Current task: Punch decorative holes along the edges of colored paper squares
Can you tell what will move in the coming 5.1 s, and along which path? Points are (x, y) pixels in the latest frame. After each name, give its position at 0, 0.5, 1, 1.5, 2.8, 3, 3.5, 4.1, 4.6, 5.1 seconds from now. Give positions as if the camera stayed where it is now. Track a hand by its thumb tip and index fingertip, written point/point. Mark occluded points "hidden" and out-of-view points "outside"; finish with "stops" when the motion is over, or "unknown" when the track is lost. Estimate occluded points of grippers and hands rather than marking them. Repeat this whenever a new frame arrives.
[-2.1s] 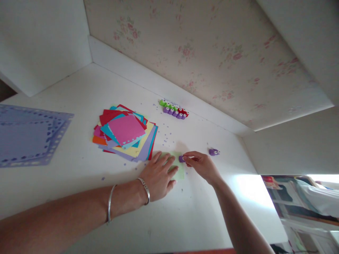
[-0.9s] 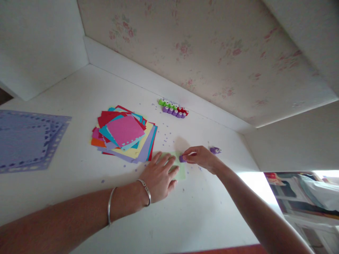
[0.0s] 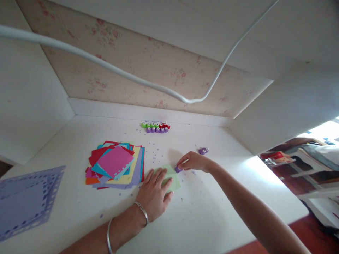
small purple craft punch: (178, 169) (187, 163) (200, 151) hidden hidden hidden (199, 152) stops
small purple craft punch: (166, 130) (166, 130) (166, 130) (166, 130) (166, 130) (165, 130) (175, 148) (184, 159) (181, 160) (179, 161)
left hand: (172, 193)/(173, 179) (173, 192)/(173, 179) (172, 192)/(173, 180) (172, 193)/(173, 180) (172, 192)/(173, 179) (172, 192)/(173, 179) (172, 188)/(172, 177) (154, 169)/(161, 169) (164, 177)/(164, 167) (163, 176)/(165, 169)
right hand: (179, 168)/(177, 167) (188, 161)/(187, 162) (202, 151)/(198, 150) (189, 150)/(184, 147) (169, 128)/(164, 124) (168, 131)/(163, 127) (177, 149)/(175, 145) (189, 159)/(187, 154) (184, 160)/(182, 155) (181, 163)/(181, 159)

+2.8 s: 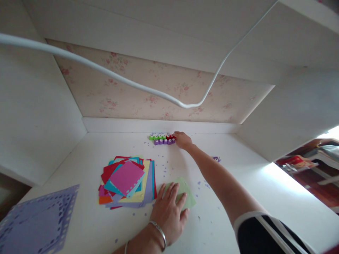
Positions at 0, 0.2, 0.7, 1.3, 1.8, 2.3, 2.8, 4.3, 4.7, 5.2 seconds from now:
light green paper square: (184, 193) (184, 193) (184, 193) (181, 195) (181, 195) (180, 195) (178, 190) (177, 185) stops
small purple craft punch: (173, 141) (173, 141) (186, 160) (196, 170) (193, 172) (191, 174) (191, 175) (189, 176) stops
left hand: (188, 209)/(188, 194) (188, 210)/(188, 194) (188, 205)/(186, 191) (167, 184)/(173, 183) (178, 193)/(176, 181) (176, 191)/(178, 183) (175, 188)/(179, 187) (176, 186)/(176, 184) stops
right hand: (177, 139)/(171, 135) (176, 142)/(171, 138) (188, 161)/(186, 157) (202, 171)/(199, 166) (197, 173)/(193, 167) (194, 175)/(193, 171) (193, 176)/(190, 171) (193, 176)/(190, 173) (193, 178)/(190, 174) (191, 179)/(189, 175)

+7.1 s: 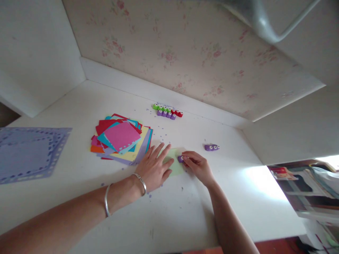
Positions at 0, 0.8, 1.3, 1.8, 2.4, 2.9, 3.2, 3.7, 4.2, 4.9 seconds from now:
small purple craft punch: (181, 159) (181, 160) (181, 161) (181, 160) (180, 160) (180, 159) (180, 159) (192, 159) (199, 152) hidden
left hand: (171, 170)/(174, 161) (176, 181)/(177, 169) (175, 184)/(177, 170) (176, 186)/(178, 171) unknown
right hand: (185, 158)/(182, 157) (184, 159)/(182, 157) (184, 160)/(182, 158) (183, 158)/(181, 157) (181, 159)/(180, 158) (181, 159)/(181, 159) (181, 160)/(180, 159) (196, 158)/(191, 157) (202, 152)/(197, 150) (186, 133)/(182, 125)

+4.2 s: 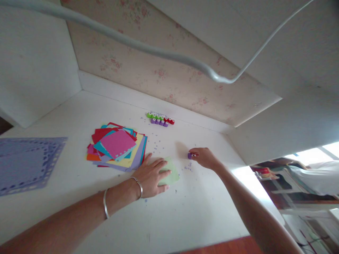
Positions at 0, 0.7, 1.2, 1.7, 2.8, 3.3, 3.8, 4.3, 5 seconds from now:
small purple craft punch: (190, 156) hidden hidden (196, 152) stops
small purple craft punch: (166, 124) (166, 124) (169, 131) (181, 157) (179, 158) (179, 158) (178, 157) (177, 158) (176, 162)
left hand: (170, 187)/(172, 173) (168, 184)/(172, 173) (165, 172)/(165, 162) (163, 169)/(166, 158) (164, 165)/(168, 164) (165, 165)/(167, 162) stops
right hand: (193, 156)/(188, 155) (178, 139)/(175, 132) (170, 131)/(167, 131) (185, 159)/(183, 154) (184, 159)/(182, 155) (184, 160)/(181, 155) (184, 160)/(181, 156) (182, 161)/(180, 157) (180, 163)/(177, 160)

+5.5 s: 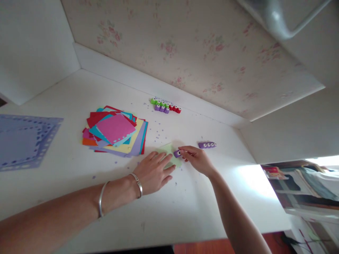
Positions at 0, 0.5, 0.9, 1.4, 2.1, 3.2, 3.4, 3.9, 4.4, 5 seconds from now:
small purple craft punch: (177, 154) (179, 157) (180, 157) (180, 157) (180, 158) (191, 149) (191, 147) (198, 145) hidden hidden
small purple craft punch: (166, 111) (166, 111) (166, 111) (166, 111) (166, 111) (166, 111) (166, 111) (166, 111) (167, 110) (183, 145)
right hand: (182, 153)/(178, 150) (182, 156)/(179, 152) (181, 154)/(178, 153) (181, 154)/(177, 154) (179, 155)/(178, 155) (193, 148)/(189, 148) (197, 148)/(190, 147) (197, 144)/(191, 140) (169, 115)/(165, 106) (186, 146)/(183, 142)

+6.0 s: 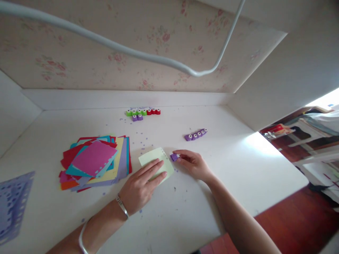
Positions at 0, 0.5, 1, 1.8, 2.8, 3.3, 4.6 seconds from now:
small purple craft punch: (174, 157) (173, 159) (173, 159) (169, 164) (168, 165) (168, 165) (173, 163)
left hand: (153, 179)/(166, 174) (152, 181)/(167, 176) (152, 181)/(168, 176) (165, 188)/(168, 179) (165, 192)/(166, 181) stops
right hand: (178, 160)/(174, 154) (177, 162)/(173, 155) (176, 163)/(172, 156) (170, 163)/(169, 162) (168, 164)/(168, 164) (168, 164)/(167, 163) (173, 162)/(172, 161)

